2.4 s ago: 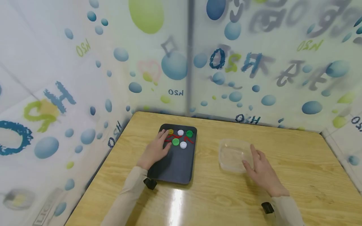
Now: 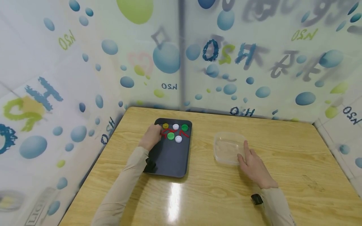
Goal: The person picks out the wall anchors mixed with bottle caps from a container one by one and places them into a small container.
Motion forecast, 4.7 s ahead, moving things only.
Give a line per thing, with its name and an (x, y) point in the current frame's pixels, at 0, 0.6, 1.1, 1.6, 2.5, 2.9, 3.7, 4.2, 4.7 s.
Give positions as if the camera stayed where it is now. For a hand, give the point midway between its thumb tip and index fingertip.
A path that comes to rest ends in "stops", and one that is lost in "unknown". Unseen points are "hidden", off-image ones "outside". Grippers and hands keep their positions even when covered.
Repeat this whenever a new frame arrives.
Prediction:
red wall anchor: (163, 135) (165, 131) (172, 128) (185, 127) (215, 135) (226, 139) (224, 146) stops
left hand: (158, 135) (163, 131) (169, 129) (181, 128) (211, 135) (222, 140) (225, 143) (214, 138) (198, 132)

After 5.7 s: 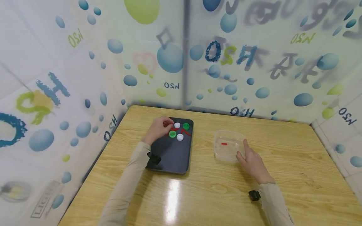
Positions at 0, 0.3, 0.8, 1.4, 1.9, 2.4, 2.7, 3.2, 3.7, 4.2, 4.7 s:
red wall anchor: (167, 129) (167, 129) hidden hidden hidden (166, 128) (166, 128) (171, 125) (183, 123) (196, 124) (208, 129)
left hand: (170, 125) (165, 124) (163, 127) (164, 128) (162, 128) (163, 128) (164, 128) (168, 126) (179, 124) (193, 124) (205, 129)

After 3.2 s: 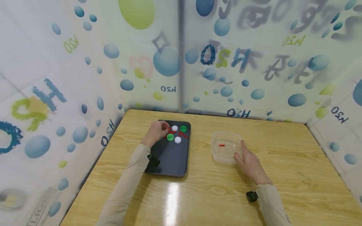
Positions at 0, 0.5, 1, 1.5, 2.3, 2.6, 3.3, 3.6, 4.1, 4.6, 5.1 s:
red wall anchor: (168, 128) (180, 125) (193, 126) (205, 131) (226, 141) (229, 144) (227, 150) stops
left hand: (166, 129) (176, 126) (190, 127) (202, 131) (223, 141) (225, 143) (220, 140) (216, 138) (203, 132) (188, 128) (175, 129)

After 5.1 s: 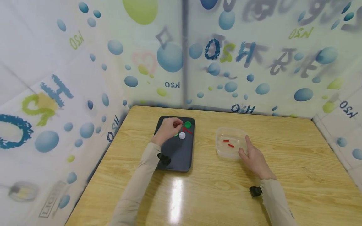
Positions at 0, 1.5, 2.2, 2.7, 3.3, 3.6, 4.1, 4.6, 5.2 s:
red wall anchor: hidden (169, 132) (170, 132) (170, 130) (180, 124) (186, 124) (198, 125) (208, 127) (226, 133)
left hand: (179, 125) (168, 131) (167, 132) (167, 130) (177, 124) (184, 124) (195, 125) (205, 127) (222, 133)

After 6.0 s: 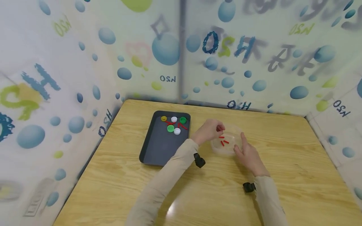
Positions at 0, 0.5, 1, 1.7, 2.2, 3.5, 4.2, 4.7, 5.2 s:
red wall anchor: (169, 122) (169, 122) (169, 122) hidden hidden (169, 123) (169, 121) (175, 120) (191, 120)
left hand: (221, 131) (211, 126) (199, 120) (179, 114) (168, 117) (166, 124) (166, 120) (171, 120) (187, 120)

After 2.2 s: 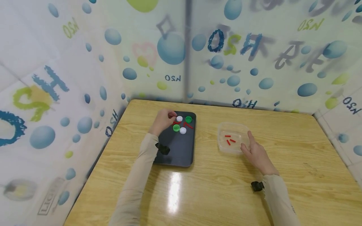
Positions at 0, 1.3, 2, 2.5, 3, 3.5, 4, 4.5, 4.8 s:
red wall anchor: hidden (174, 123) (175, 120) (181, 119) (197, 119) (209, 122) (222, 127) (231, 131) (235, 135)
left hand: (173, 117) (172, 123) (171, 120) (177, 119) (193, 120) (205, 121) (218, 126) (227, 131) (231, 133)

